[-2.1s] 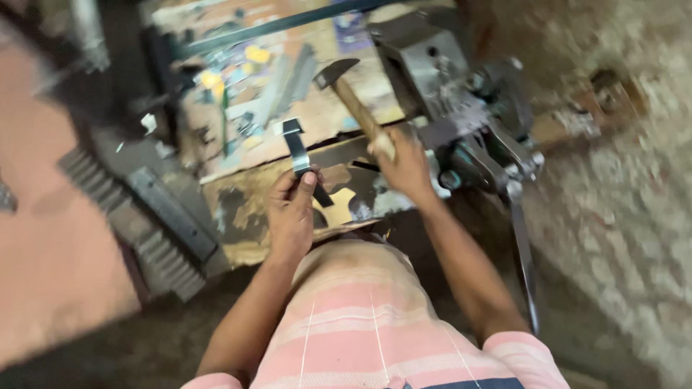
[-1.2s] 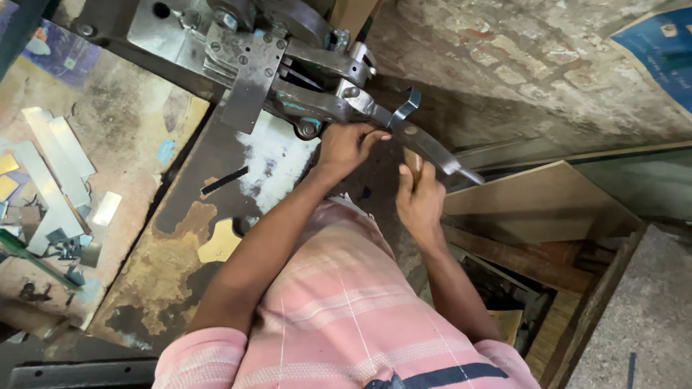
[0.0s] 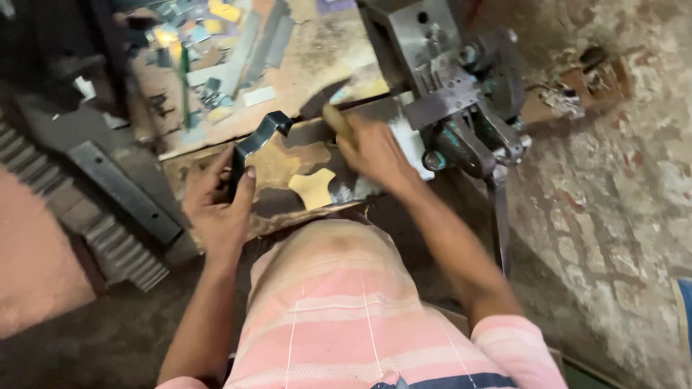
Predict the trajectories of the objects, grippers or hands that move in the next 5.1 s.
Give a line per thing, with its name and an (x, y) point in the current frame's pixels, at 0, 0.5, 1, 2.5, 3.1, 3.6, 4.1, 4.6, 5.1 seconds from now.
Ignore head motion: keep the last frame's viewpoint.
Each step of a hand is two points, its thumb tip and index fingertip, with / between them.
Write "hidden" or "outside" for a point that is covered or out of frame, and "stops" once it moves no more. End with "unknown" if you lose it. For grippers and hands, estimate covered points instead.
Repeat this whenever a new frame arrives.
wooden-handled hammer: (339, 124) (377, 112) stops
bent steel strip: (255, 138) (334, 170) (325, 167) (343, 155) (477, 41) (454, 46) (468, 41) (449, 52) (438, 62)
yellow card template: (313, 188) (313, 188) (316, 181) (338, 179) (332, 185) stops
steel bending machine lever: (501, 229) (501, 229) (501, 229) (501, 229) (491, 276) (492, 276) (512, 284) (501, 277) (514, 232)
left hand: (254, 170)/(234, 145) (297, 170)/(308, 154) (313, 201)/(299, 163) (343, 168)/(338, 143) (435, 55)/(461, 46) (432, 43)/(450, 43) (437, 38)/(460, 37) (434, 58)/(447, 48) (422, 93)/(421, 70)
right hand: (341, 139)/(346, 125) (335, 173)/(338, 147) (318, 211)/(319, 156) (363, 165)/(353, 149) (497, 310)/(512, 317) (500, 309)/(519, 320) (529, 316)/(543, 336) (514, 301)/(525, 312) (497, 230)/(516, 216)

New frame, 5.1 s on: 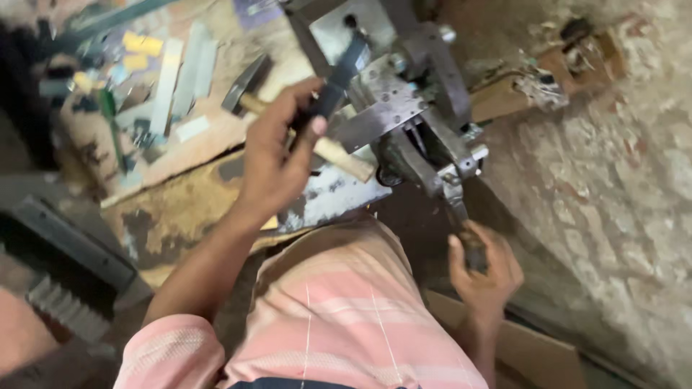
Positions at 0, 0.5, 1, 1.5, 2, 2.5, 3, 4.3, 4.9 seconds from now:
bent steel strip: (337, 82) (262, 209) (274, 185) (283, 191) (267, 197) (258, 209) (264, 195) (274, 194) (271, 181)
yellow card template: (269, 223) (269, 223) (275, 205) (282, 209) (288, 209) (279, 209) (283, 204) (292, 218) (280, 211)
thin black marking blade: (311, 166) (311, 166) (311, 166) (311, 166) (311, 166) (311, 166) (303, 159) hidden (227, 183)
steel bending machine lever: (469, 244) (398, 287) stops
left hand: (325, 119)/(320, 94) (268, 221)/(276, 207) (256, 200)/(259, 171) (282, 229)/(271, 187) (289, 220)/(273, 192) (253, 232)/(240, 211) (282, 222)/(273, 177) (289, 219)/(282, 184) (283, 204)/(273, 176)
right hand: (456, 240)/(472, 226) (302, 229)/(281, 203) (307, 197)/(285, 180) (293, 238)/(281, 185) (284, 231)/(273, 194) (276, 228)/(276, 187) (315, 164)/(306, 152) (257, 194)/(257, 190) (280, 200)/(277, 194)

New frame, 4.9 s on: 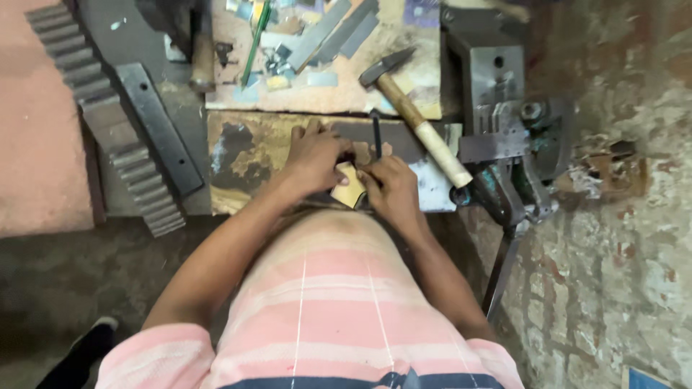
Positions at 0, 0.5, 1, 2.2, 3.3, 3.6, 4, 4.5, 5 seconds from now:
wooden-handled hammer: (416, 121) (414, 105) (466, 8) (425, 125) stops
bent steel strip: (348, 158) (320, 117) outside (361, 138) (352, 152) (353, 150) (354, 150) (355, 150) (460, 86)
yellow card template: (348, 187) (361, 182) stops
left hand: (347, 183)/(352, 155) (301, 149)/(308, 125) outside (334, 150)/(341, 127) (329, 162)/(335, 152) (311, 174)/(317, 162) (308, 177)/(317, 163) (310, 181)/(321, 163) (420, 121)/(423, 111)
right hand: (366, 175)/(369, 169) (404, 107)/(418, 88) (423, 18)/outside (416, 130)/(422, 118) (363, 189)/(377, 163) (365, 190)/(382, 166) (367, 193)/(384, 166) (373, 193)/(387, 167) (463, 235)/(496, 234)

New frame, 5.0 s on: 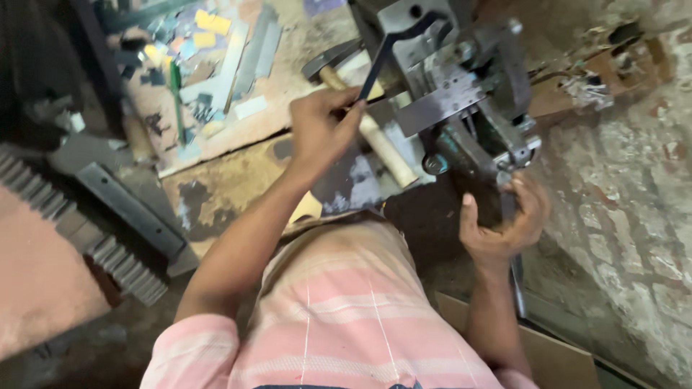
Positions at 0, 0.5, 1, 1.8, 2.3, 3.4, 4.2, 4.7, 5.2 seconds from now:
bent steel strip: (386, 46) (448, 23) (447, 35) (437, 50) (448, 39) (438, 47) (352, 71) (252, 122) (253, 128)
yellow card template: (307, 207) (307, 207) (307, 207) (307, 207) (307, 207) (307, 207) (271, 192) (251, 183) (261, 163)
steel bending machine lever: (512, 249) (548, 288) (549, 293) (516, 256) (525, 266) (508, 256) (503, 210) stops
left hand: (360, 103)/(359, 90) (433, 63)/(428, 63) (415, 65)/(424, 54) (412, 51)/(431, 38) (414, 56)/(436, 37) (416, 58)/(423, 46) (331, 129)/(335, 109) (257, 172)/(248, 148) (254, 193)/(259, 158)
right hand: (463, 199)/(499, 187) (553, 338)/(575, 341) (561, 348)/(581, 357) (530, 302)/(546, 308) (526, 295)/(542, 309) (514, 291)/(529, 306) (398, 181)/(404, 169) (294, 183)/(279, 167) (293, 171)/(276, 160)

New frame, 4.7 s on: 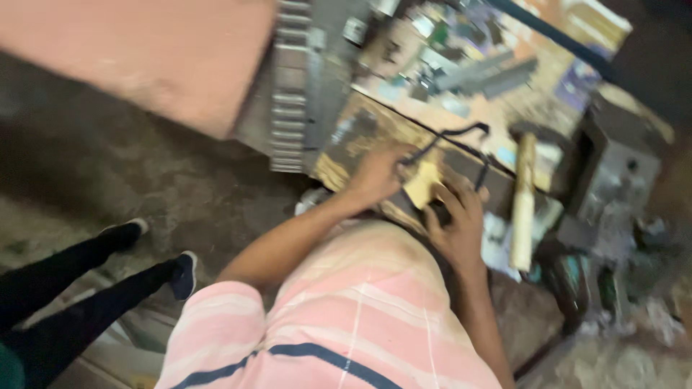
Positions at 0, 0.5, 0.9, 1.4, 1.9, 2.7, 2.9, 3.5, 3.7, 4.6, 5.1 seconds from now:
bent steel strip: (441, 136) (445, 143) (437, 146) (446, 150) (469, 138) (597, 194) (605, 189) (603, 192) (610, 202) (614, 202) (640, 183)
steel bending machine lever: (546, 354) (546, 354) (546, 354) (546, 354) (546, 354) outside (465, 369) (463, 371) (463, 370) (473, 376) (486, 357)
left hand: (400, 168)/(417, 148) (395, 184)/(424, 165) (400, 175)/(417, 159) (403, 178)/(422, 165) (434, 166)/(447, 157) (589, 190)/(591, 189) (590, 187)/(596, 188) (581, 181)/(599, 191) (580, 176)/(597, 191) (594, 190)/(611, 198) (572, 198)/(588, 189)
right hand: (429, 207)/(437, 188) (433, 196)/(438, 180) (434, 198)/(443, 181) (434, 198)/(443, 183) (488, 239)/(508, 233) outside outside outside outside outside (465, 371)/(470, 388)

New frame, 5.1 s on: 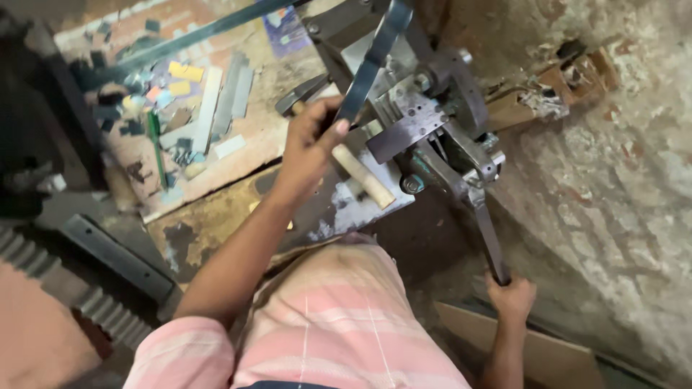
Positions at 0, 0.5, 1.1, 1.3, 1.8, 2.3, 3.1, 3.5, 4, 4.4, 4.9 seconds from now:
bent steel strip: (371, 63) (232, 173) (249, 186) (250, 182) (248, 177) (261, 180) (312, 108) (399, 65) (392, 69) (398, 69) (391, 72)
yellow card template: (274, 221) (274, 221) (266, 212) (263, 212) (258, 215) (277, 212) (283, 226) stops
steel bending machine lever: (492, 246) (480, 240) (480, 240) (480, 240) (480, 240) (480, 240) (485, 259) (509, 277) (528, 293) (509, 276) (501, 276)
left hand: (348, 125)/(351, 106) (233, 224)/(231, 207) (261, 236)/(253, 211) (254, 223)/(253, 208) (253, 223)/(250, 208) (266, 228)/(263, 206) (309, 157)/(307, 144) (386, 81)/(386, 69) (381, 76)/(388, 68) (372, 76)/(393, 67) (367, 77)/(388, 71)
right hand: (491, 271)/(509, 277) (296, 237)/(284, 217) (285, 224)/(270, 211) (281, 225)/(266, 212) (284, 231)/(263, 223) (289, 227)/(283, 212) (452, 229)/(475, 217) (522, 317)/(548, 324) (551, 332)/(581, 347) (522, 302)/(542, 309) (515, 301)/(529, 310)

